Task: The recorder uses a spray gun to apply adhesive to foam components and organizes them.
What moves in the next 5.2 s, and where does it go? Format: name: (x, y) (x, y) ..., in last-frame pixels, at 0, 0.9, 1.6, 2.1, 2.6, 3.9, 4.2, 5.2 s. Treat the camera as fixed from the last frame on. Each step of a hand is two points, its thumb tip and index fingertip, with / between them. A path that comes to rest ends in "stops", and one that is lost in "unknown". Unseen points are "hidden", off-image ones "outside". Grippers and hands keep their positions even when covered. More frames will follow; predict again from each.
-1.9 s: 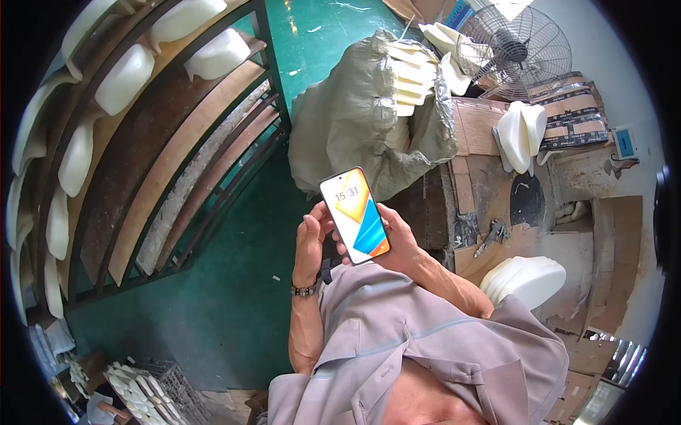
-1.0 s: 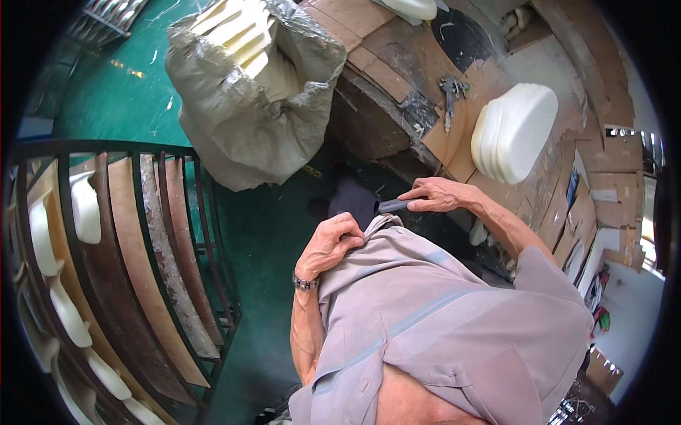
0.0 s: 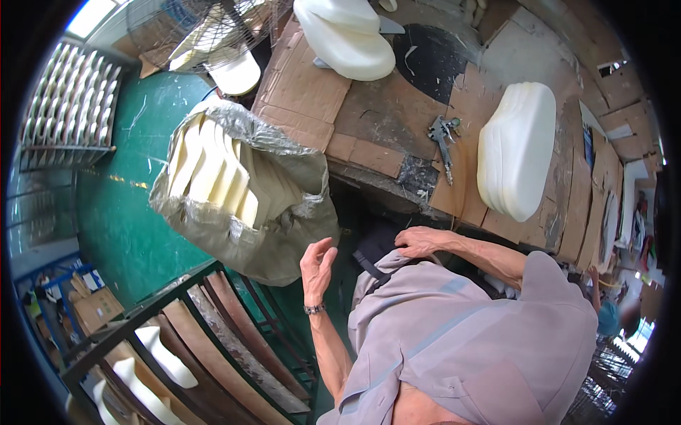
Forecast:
metal spray gun with green ring: (442, 139) (442, 139) (473, 209) (572, 270) (586, 282) (581, 305) stops
white foam seat pad: (526, 149) (526, 149) (526, 149) (526, 149) (543, 159) (583, 196) (583, 196) (567, 186)
left hand: (333, 249)/(329, 240) (335, 298)/(334, 298) (363, 270)/(361, 268) (399, 237)/(395, 233) (500, 196)/(489, 185) (404, 249)/(397, 255) (448, 222)/(442, 223) (484, 196)/(484, 195)
right hand: (398, 251)/(403, 250) (445, 170)/(452, 155) (473, 228)/(477, 212) (558, 280)/(569, 266) (575, 286)/(586, 267) (566, 313)/(577, 295) (563, 319)/(574, 301) (568, 315)/(579, 299)

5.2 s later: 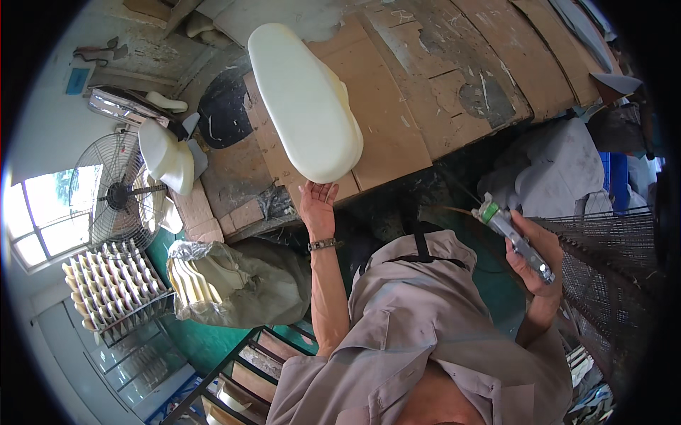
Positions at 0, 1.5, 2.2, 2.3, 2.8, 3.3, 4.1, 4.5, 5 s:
metal spray gun with green ring: (514, 238) (458, 237) (359, 243) (356, 246) (360, 236) (418, 232) (419, 251) (415, 247) (395, 246)
white foam seat pad: (304, 102) (276, 101) (184, 127) (191, 126) (199, 127) stops
white foam seat pad: hidden hidden (325, 93) (325, 93) (325, 93) (325, 93) (314, 92) (302, 104) (310, 106)
left hand: (298, 186)/(315, 176) (326, 162)/(323, 146) (220, 150)/(215, 144) (223, 154)/(220, 149) (264, 194)/(269, 188) (324, 223)/(328, 227) (323, 142)/(308, 146) (317, 164)/(313, 154) (318, 164)/(315, 160)
right hand: (510, 253)/(516, 210) (455, 256)/(460, 211) (361, 258)/(357, 218) (356, 262)/(357, 220) (364, 250)/(356, 209) (412, 245)/(417, 202) (416, 260)/(418, 226) (413, 258)/(415, 221) (394, 262)/(393, 219)

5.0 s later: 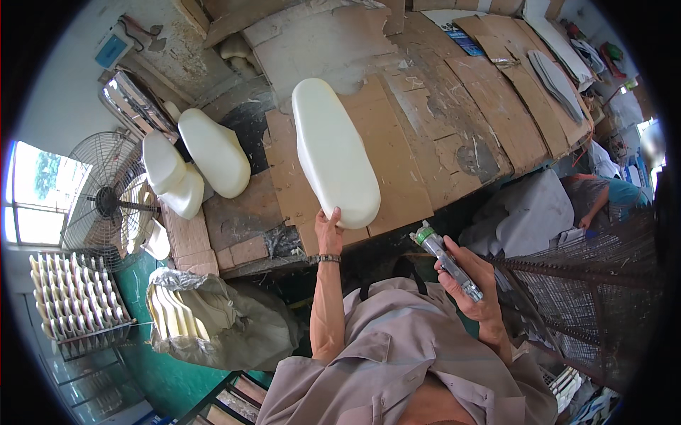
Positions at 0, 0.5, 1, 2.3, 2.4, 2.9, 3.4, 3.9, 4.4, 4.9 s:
metal spray gun with green ring: (447, 261) (472, 272) (488, 291) (523, 299) (522, 307) (525, 293) (500, 272) (450, 263) (446, 252) (470, 250)
white foam seat pad: (335, 152) (334, 154) (334, 154) (334, 154) (334, 154) (335, 154) (322, 145) (200, 140) (210, 149) (210, 149)
left hand: (337, 207)/(330, 204) (327, 249)/(327, 250) (327, 298)/(327, 302) (333, 254)/(335, 252) (329, 242)/(331, 238) (337, 224)/(337, 217) (335, 210)/(320, 194) (220, 186)/(214, 178) (260, 214)/(263, 212) (332, 304)/(333, 299)
right hand: (443, 276)/(447, 239) (464, 283)/(473, 249) (483, 303)/(488, 272) (520, 309)/(522, 280) (521, 316)/(519, 289) (523, 304)/(525, 273) (499, 280)/(497, 251) (453, 274)/(448, 241) (446, 262)/(442, 227) (468, 257)/(472, 221)

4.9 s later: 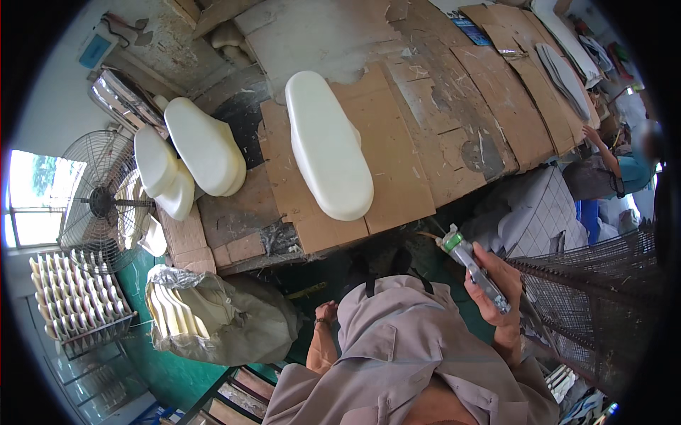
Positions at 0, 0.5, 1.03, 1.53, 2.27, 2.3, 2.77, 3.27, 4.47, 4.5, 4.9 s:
metal spray gun with green ring: (473, 270) (489, 291) (495, 304) (499, 312) (512, 294) (511, 294) (504, 297) (481, 283) (423, 261) (423, 261) (435, 270)
white foam seat pad: (329, 145) (329, 145) (329, 145) (329, 145) (326, 148) (327, 148) (325, 146) (317, 132) (195, 147) stops
white foam seat pad: hidden hidden hidden hidden hidden hidden hidden hidden (300, 155) (300, 155) (319, 151)
left hand: (331, 299)/(332, 294) (330, 275)/(331, 273) (335, 291)/(336, 288) (336, 280)/(336, 278) (335, 218)/(326, 212) (336, 217)/(326, 212) (335, 213)/(329, 207) (327, 163)/(319, 158) (226, 196)/(226, 193) (236, 196)/(236, 194) (332, 195)/(322, 189)
right hand: (471, 276)/(478, 240) (484, 303)/(489, 273) (491, 313)/(495, 283) (498, 318)/(502, 288) (505, 305)/(515, 273) (504, 305)/(514, 272) (500, 308)/(507, 275) (482, 290)/(480, 261) (427, 271)/(417, 241) (428, 270)/(419, 241) (439, 280)/(432, 250)

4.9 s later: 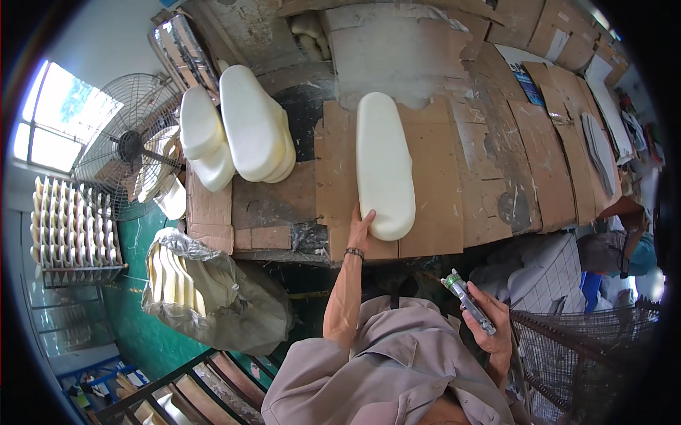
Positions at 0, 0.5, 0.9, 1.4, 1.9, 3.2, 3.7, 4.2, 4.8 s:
metal spray gun with green ring: (468, 302) (517, 314) (537, 314) (535, 321) (532, 339) (540, 342) (482, 318) (391, 289) (443, 179)
white foam seat pad: (384, 166) (416, 161) (416, 161) (409, 160) (401, 159) (396, 155) (344, 131) (181, 117) (200, 124)
left hand: (373, 210)/(362, 201) (395, 199)/(384, 191) (392, 212)/(389, 205) (387, 224)/(388, 219) (378, 250)/(379, 245) (392, 216)/(390, 210) (333, 222)/(332, 199) (183, 166)/(183, 157) (229, 227)/(236, 223)
right hand: (469, 311)/(470, 283) (502, 321)/(512, 295) (512, 324)/(526, 297) (518, 331)/(530, 306) (515, 352)/(525, 326) (528, 347)/(539, 326) (482, 320)/(488, 292) (410, 300)/(409, 270) (441, 192)/(455, 172)

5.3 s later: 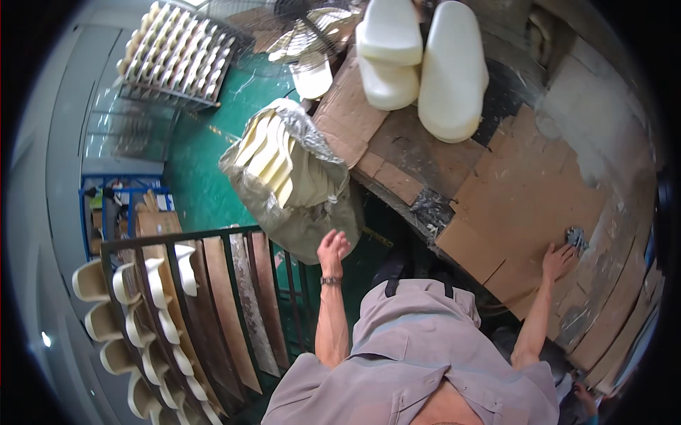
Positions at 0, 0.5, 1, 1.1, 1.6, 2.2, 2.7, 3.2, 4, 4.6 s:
nested stack of yellowish foam pads: (268, 155) (268, 155) (274, 157) (276, 158) (280, 167) (287, 176) (282, 186) (343, 151) (555, 192) (573, 217)
left hand: (338, 235)/(335, 229) (268, 154)/(260, 150) (249, 150)/(243, 153) (247, 150)/(242, 155) (254, 149)/(254, 166) (251, 165)/(259, 173) (241, 201)/(261, 212) (260, 264)/(210, 214) (529, 231)/(530, 179) (566, 255)/(566, 204)
right hand: (555, 244)/(571, 244) (409, 219)/(411, 209) (305, 188)/(315, 178) (303, 188)/(318, 179) (309, 179)/(319, 185) (314, 168)/(322, 174) (304, 210)/(314, 204) (407, 248)/(397, 213) (567, 241)/(571, 218) (579, 243)/(576, 230)

